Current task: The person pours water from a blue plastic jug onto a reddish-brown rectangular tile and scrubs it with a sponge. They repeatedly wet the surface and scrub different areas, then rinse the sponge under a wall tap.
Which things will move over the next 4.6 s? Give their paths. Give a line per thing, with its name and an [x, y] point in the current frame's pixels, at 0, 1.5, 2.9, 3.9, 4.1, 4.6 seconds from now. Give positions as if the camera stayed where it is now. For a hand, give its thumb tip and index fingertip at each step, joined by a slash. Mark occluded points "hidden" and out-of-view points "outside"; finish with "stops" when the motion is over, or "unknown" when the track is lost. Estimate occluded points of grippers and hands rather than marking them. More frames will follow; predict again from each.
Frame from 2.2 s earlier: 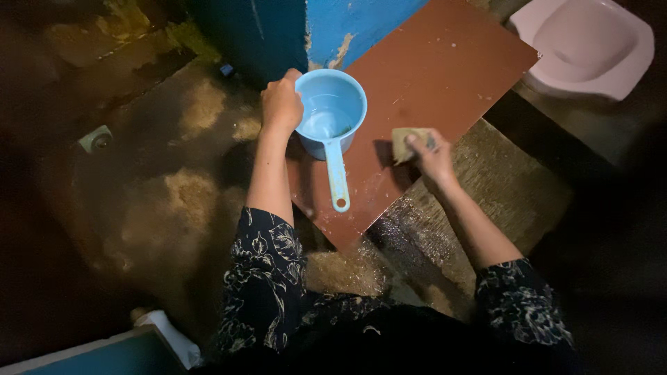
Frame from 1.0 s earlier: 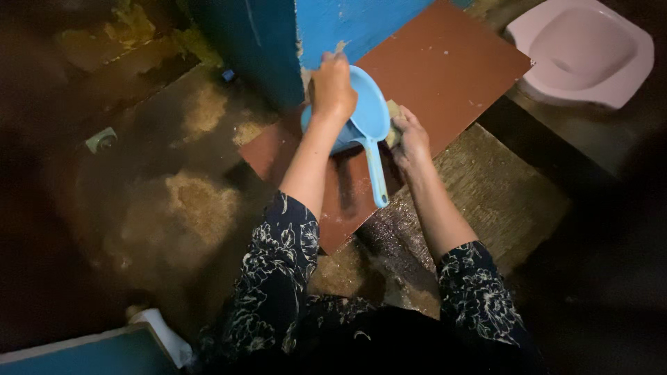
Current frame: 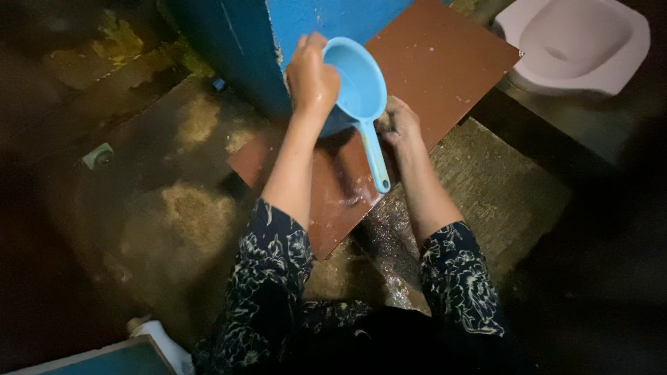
blue plastic jug with long handle: [349, 89] [357, 45] [381, 71] [385, 64] [380, 62] [387, 51]
yellow-green sponge: [385, 122] [392, 109] [417, 122] [416, 122] [412, 122] [408, 122]
left hand: [318, 64]/[324, 46] [364, 30]/outside [333, 94]/[346, 93] [357, 96]/[362, 104] [359, 98]/[363, 105] [344, 91]/[351, 99]
right hand: [385, 102]/[382, 98] [388, 88]/[384, 83] [400, 136]/[408, 129] [401, 136]/[410, 123] [396, 136]/[406, 122] [395, 126]/[398, 118]

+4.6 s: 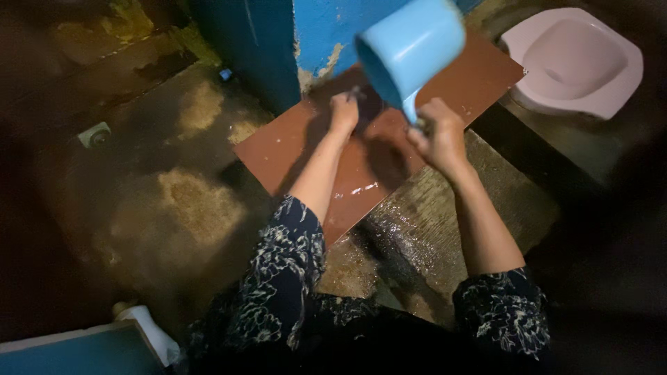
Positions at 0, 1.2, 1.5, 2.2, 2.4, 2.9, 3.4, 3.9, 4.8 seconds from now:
blue plastic jug with long handle: [410, 52] [320, 111] [318, 108] [316, 109] [313, 108] [310, 108] [307, 102] [304, 96] [297, 97]
yellow-green sponge: [423, 125] [432, 132] [442, 122] [466, 100] [480, 90] [421, 105] [330, 160] [342, 189] [389, 95]
left hand: [356, 89]/[362, 97] [290, 80]/[288, 83] [287, 80]/[284, 81] [283, 82]/[278, 86] [279, 79]/[276, 85] [275, 78]/[272, 82] [270, 73]/[267, 74] [265, 72]/[262, 73] [260, 74]/[256, 73]
right hand: [409, 127]/[414, 119] [434, 117]/[439, 105] [497, 114]/[490, 124] [466, 109]/[471, 92] [491, 103]/[493, 93] [431, 120]/[425, 101] [346, 176]/[342, 153] [372, 189]/[362, 188] [392, 94]/[396, 100]

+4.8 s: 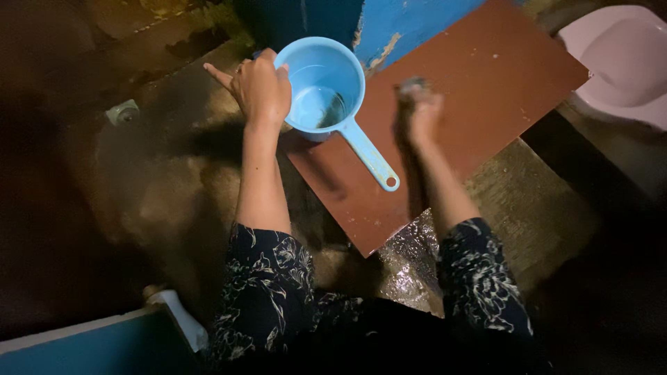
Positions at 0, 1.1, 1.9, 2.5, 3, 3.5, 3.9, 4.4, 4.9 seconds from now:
blue plastic jug with long handle: [319, 92] [326, 93] [333, 97] [332, 92] [330, 90] [332, 90] [333, 88] [333, 88] [324, 89]
yellow-green sponge: [413, 90] [396, 138] [454, 131] [348, 200] [424, 132] [475, 96] [398, 120] [343, 165] [352, 193]
left hand: [281, 66]/[277, 65] [289, 66]/[285, 65] [301, 74]/[295, 70] [298, 68]/[294, 63] [296, 65]/[291, 62] [299, 66]/[293, 64] [299, 64]/[293, 62] [297, 63]/[292, 57] [288, 65]/[283, 62]
right hand: [417, 89]/[421, 95] [421, 151]/[410, 137] [457, 140]/[461, 137] [358, 207]/[356, 203] [435, 146]/[430, 147] [480, 96]/[488, 87] [397, 130]/[397, 120] [364, 184]/[352, 166] [368, 196]/[362, 178]

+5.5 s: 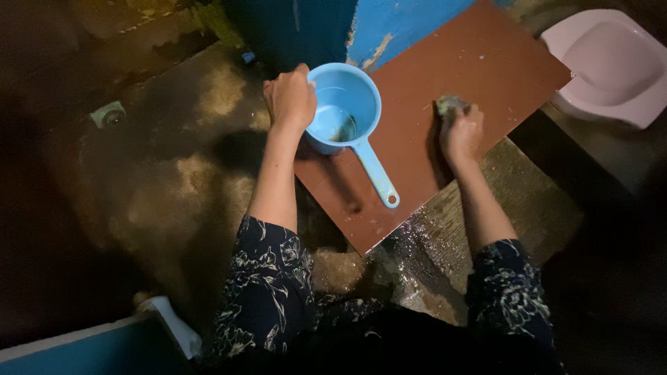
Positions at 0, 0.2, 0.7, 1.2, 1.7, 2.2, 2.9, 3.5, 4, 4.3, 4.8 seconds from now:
blue plastic jug with long handle: [341, 109] [338, 109] [330, 109] [332, 110] [332, 110] [328, 104] [315, 86] [265, 55] [269, 60] [271, 59] [277, 57]
yellow-green sponge: [450, 106] [433, 107] [381, 140] [495, 102] [446, 111] [376, 146] [461, 102] [381, 81] [309, 127] [289, 177] [427, 95]
left hand: [311, 81]/[306, 82] [309, 82]/[304, 79] [296, 79]/[300, 59] [344, 110]/[337, 71] [351, 178]/[361, 86] [331, 168]/[349, 122] [321, 116]/[331, 115] [283, 91]/[289, 81] [287, 89]/[293, 78] [296, 86]/[300, 75] [294, 84]/[304, 75]
right hand: [455, 117]/[454, 107] [438, 111]/[442, 106] [391, 147]/[392, 139] [500, 116]/[505, 113] [456, 120]/[449, 121] [394, 152]/[387, 144] [463, 117]/[468, 100] [398, 94]/[391, 75] [327, 143]/[311, 127] [292, 186]/[279, 174] [438, 106]/[435, 97]

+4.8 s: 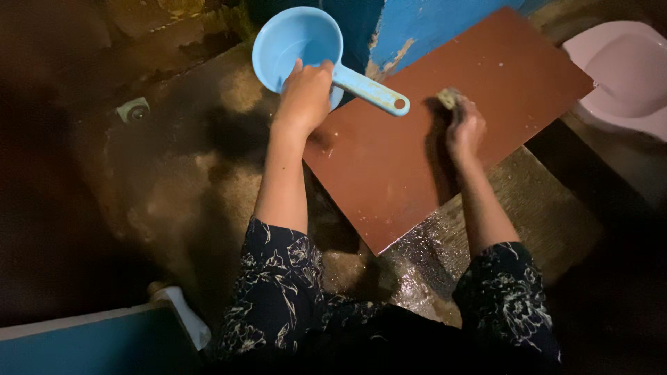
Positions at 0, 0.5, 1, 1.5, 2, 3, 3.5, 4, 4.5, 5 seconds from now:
blue plastic jug with long handle: [301, 59] [302, 59] [304, 60] [326, 67] [348, 73] [402, 96] [417, 89] [430, 81] stops
yellow-green sponge: [449, 99] [367, 130] [340, 187] [562, 142] [581, 174] [575, 162] [498, 107] [469, 95] [524, 73] [563, 74]
left hand: [317, 86]/[327, 78] [322, 86]/[328, 80] [322, 87]/[331, 80] [345, 98]/[347, 92] [369, 107]/[369, 100] [408, 126]/[416, 122] [422, 113]/[436, 108] [384, 117]/[374, 94] [453, 167]/[446, 150] [516, 151]/[506, 114]
right hand: [460, 110]/[458, 101] [383, 146]/[377, 128] [357, 181]/[348, 176] [577, 135]/[573, 118] [605, 151]/[591, 153] [582, 155]/[579, 153] [510, 107]/[522, 98] [457, 124]/[451, 98] [526, 94]/[517, 73] [563, 83]/[563, 67]

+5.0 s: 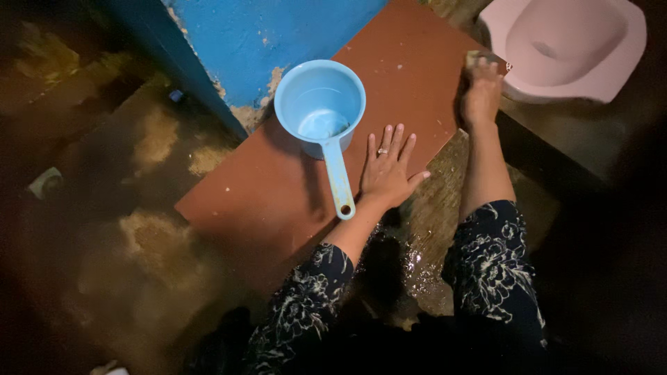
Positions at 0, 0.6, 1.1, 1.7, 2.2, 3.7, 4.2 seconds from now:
yellow-green sponge: [477, 61] [363, 78] [416, 47] [467, 39] [367, 77] [458, 33] [505, 62]
left hand: [427, 173]/[411, 133] [418, 181]/[399, 145] [423, 174]/[405, 131] [426, 172]/[403, 132] [426, 173]/[403, 137] [430, 167]/[407, 126] [425, 167]/[404, 131]
right hand: [479, 72]/[477, 54] [373, 104]/[360, 87] [432, 62]/[425, 50] [474, 57]/[474, 48] [372, 113]/[362, 99] [454, 49]/[458, 39] [514, 67]/[513, 68]

